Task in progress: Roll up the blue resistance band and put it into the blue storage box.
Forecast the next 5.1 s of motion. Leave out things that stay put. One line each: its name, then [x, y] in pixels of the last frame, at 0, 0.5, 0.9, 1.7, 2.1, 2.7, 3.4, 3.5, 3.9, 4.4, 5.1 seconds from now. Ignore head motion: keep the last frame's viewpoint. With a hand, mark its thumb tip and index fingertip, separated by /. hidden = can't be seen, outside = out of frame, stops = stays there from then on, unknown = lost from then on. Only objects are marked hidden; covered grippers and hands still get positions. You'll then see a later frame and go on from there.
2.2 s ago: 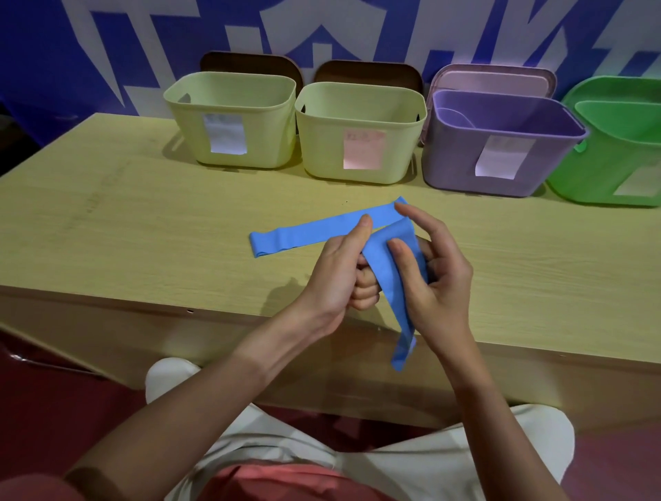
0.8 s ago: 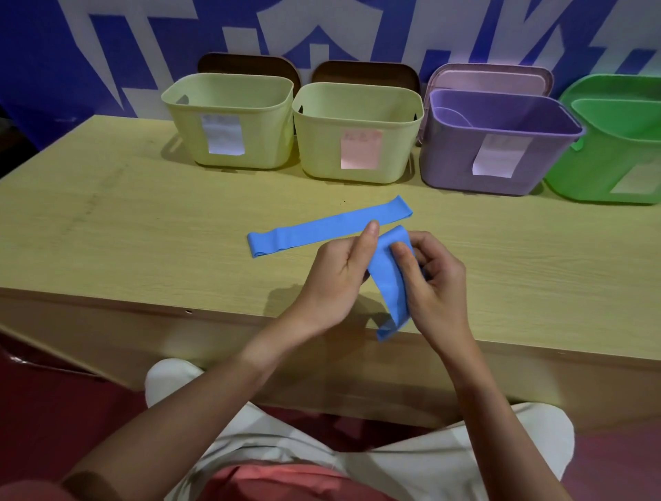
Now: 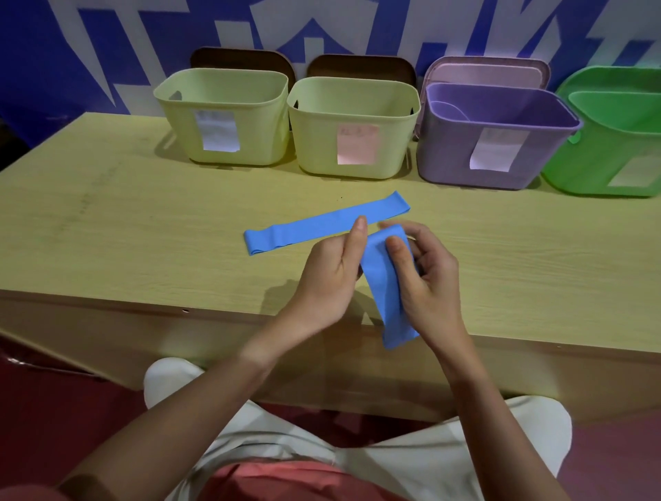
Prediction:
blue resistance band: [385, 275] [383, 271] [376, 267] [376, 263] [378, 265] [371, 259] [367, 258] [369, 259] [367, 267] [370, 256] [369, 260]
left hand: [361, 214]/[351, 262] [360, 211]/[351, 258] [347, 215]/[353, 245] [348, 211]/[349, 253] [359, 211]/[339, 256] [351, 217]/[354, 242] [340, 211]/[343, 242] [346, 222]/[355, 238] [345, 210]/[338, 253] [343, 208]/[335, 252] [342, 213]/[337, 258]
right hand: [387, 237]/[379, 230] [386, 240]/[383, 246] [378, 242]/[370, 227] [379, 240]/[382, 219] [384, 243]/[379, 238] [378, 234]/[379, 229] [372, 242]/[368, 220] [372, 241]/[368, 220] [371, 250]/[374, 257] [363, 249]/[370, 217] [364, 246]/[365, 245]

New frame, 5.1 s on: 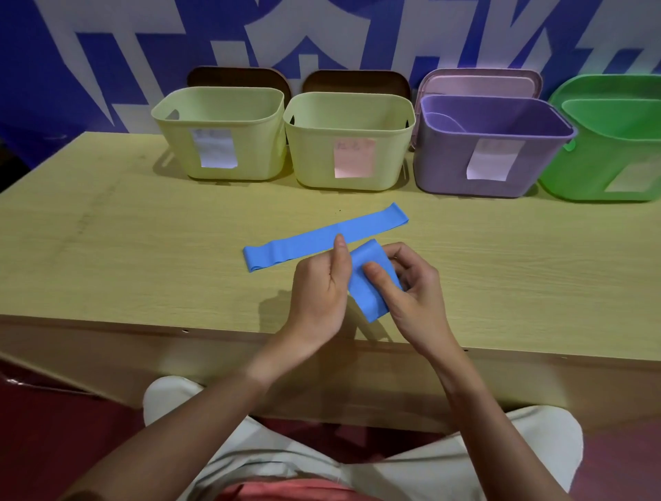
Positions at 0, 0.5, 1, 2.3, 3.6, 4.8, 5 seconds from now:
blue resistance band: [370, 278] [372, 280] [365, 264] [355, 246] [275, 115] [258, 145] [260, 146]
left hand: [341, 231]/[337, 276] [350, 242]/[347, 278] [336, 229]/[338, 276] [348, 229]/[330, 270] [277, 128]/[273, 108] [257, 150]/[254, 145] [261, 151]/[255, 146]
right hand: [364, 264]/[365, 262] [368, 268]/[366, 262] [369, 263]/[371, 240] [369, 244]/[365, 225] [279, 102]/[286, 113] [256, 79]/[264, 78] [257, 79]/[264, 77]

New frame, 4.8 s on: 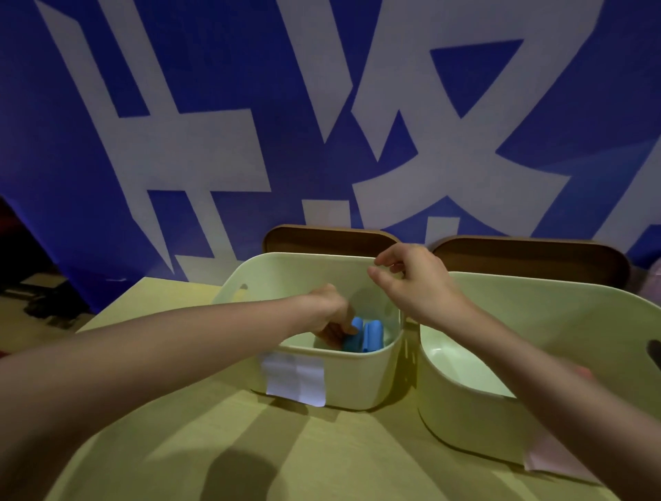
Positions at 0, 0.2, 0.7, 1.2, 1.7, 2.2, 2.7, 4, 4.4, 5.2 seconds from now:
left hand: [347, 334]/[346, 330] [353, 337]/[346, 332] [352, 279]/[339, 280] [400, 427]/[401, 413] outside outside [363, 476]/[354, 447] unknown
right hand: [366, 261]/[373, 251] [368, 260]/[374, 251] [392, 247]/[395, 243] outside/[607, 481] outside outside outside unknown

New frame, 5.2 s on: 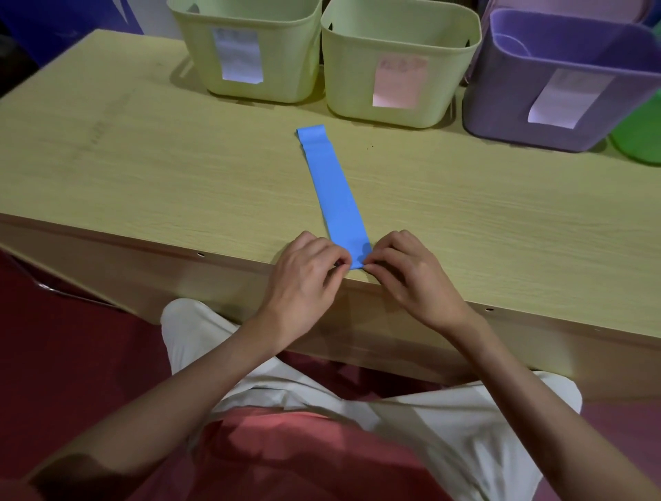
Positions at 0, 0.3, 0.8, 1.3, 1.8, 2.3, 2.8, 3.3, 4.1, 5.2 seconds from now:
blue resistance band: [334, 195] [333, 194] [333, 193] [333, 191] [332, 190] [330, 189] [329, 184] [328, 180] [330, 185] [359, 217]
left hand: [347, 262]/[345, 263] [343, 261]/[342, 258] [342, 254]/[340, 248] [345, 254]/[342, 253] [337, 251]/[334, 253] [337, 260]/[330, 236] [337, 253]/[332, 222] [332, 237]/[329, 207] [327, 219]/[330, 217] [337, 157]/[336, 205]
right hand: [368, 264]/[368, 260] [368, 259]/[366, 259] [368, 251]/[368, 249] [370, 251]/[364, 251] [369, 244]/[367, 242] [368, 250]/[363, 239] [366, 235]/[358, 224] [362, 233]/[352, 220] [347, 227]/[344, 213] [376, 185]/[378, 166]

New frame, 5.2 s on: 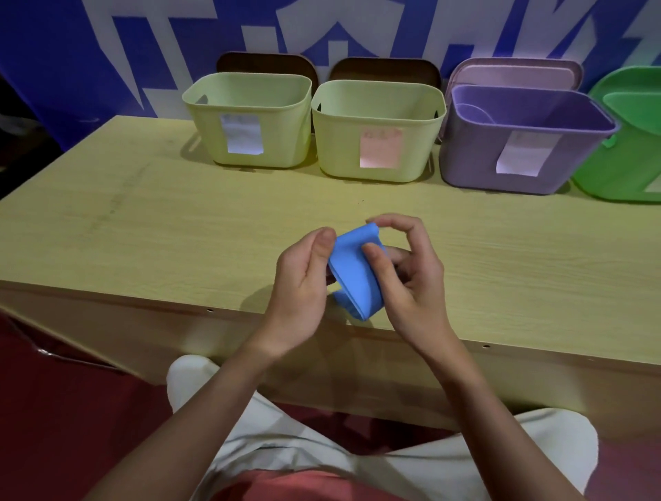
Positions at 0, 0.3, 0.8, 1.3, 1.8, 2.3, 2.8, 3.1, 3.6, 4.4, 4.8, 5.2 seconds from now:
blue resistance band: [355, 271] [364, 281] [380, 288] [388, 290] [382, 293] [397, 304] [407, 302] [406, 303] [403, 295] [400, 292] [395, 286] [401, 291]
left hand: [333, 222]/[334, 261] [339, 225]/[344, 268] [357, 250]/[358, 281] [360, 245]/[362, 287] [356, 245]/[359, 284] [368, 249]/[369, 293] [384, 244]/[382, 294] [375, 242]/[373, 293] [381, 232]/[369, 288] [372, 228]/[367, 282] [358, 229]/[362, 282] [370, 235]/[375, 276]
right hand: [367, 242]/[367, 227] [365, 246]/[371, 246] [393, 251]/[382, 264] [392, 256]/[396, 260] [387, 265]/[383, 258] [389, 269]/[395, 269] [422, 255]/[404, 251] [403, 258]/[398, 259] [407, 245]/[401, 254] [386, 252]/[397, 268] [393, 250]/[390, 273] [386, 259]/[387, 244]

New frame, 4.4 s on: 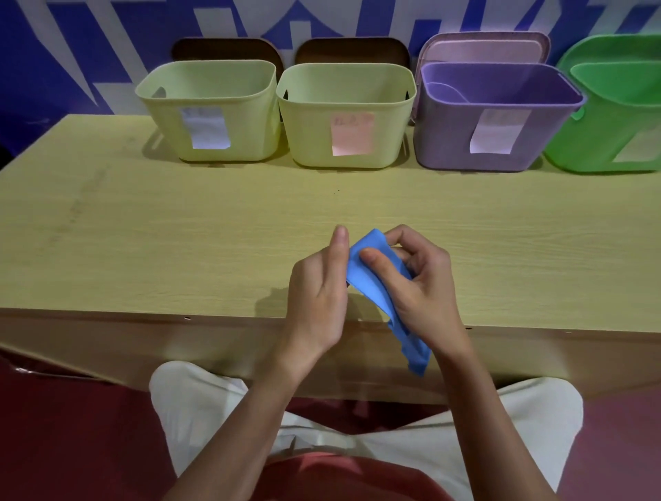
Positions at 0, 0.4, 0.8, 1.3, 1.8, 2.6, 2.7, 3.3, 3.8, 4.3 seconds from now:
blue resistance band: [377, 287] [372, 281] [379, 285] [383, 284] [386, 276] [385, 272] [384, 272] [394, 273] [387, 263] [395, 266]
left hand: [344, 224]/[343, 279] [330, 225]/[338, 280] [344, 230]/[351, 272] [346, 234]/[347, 290] [353, 232]/[342, 277] [347, 231]/[345, 274] [349, 231]/[344, 276] [363, 230]/[365, 276] [349, 228]/[354, 276] [363, 221]/[362, 276]
right hand: [360, 247]/[373, 262] [367, 244]/[367, 267] [361, 254]/[361, 238] [368, 250]/[370, 247] [367, 254]/[373, 247] [372, 251]/[372, 250] [370, 247]/[375, 249] [380, 244]/[386, 241] [380, 251]/[379, 220] [383, 252]/[386, 238]

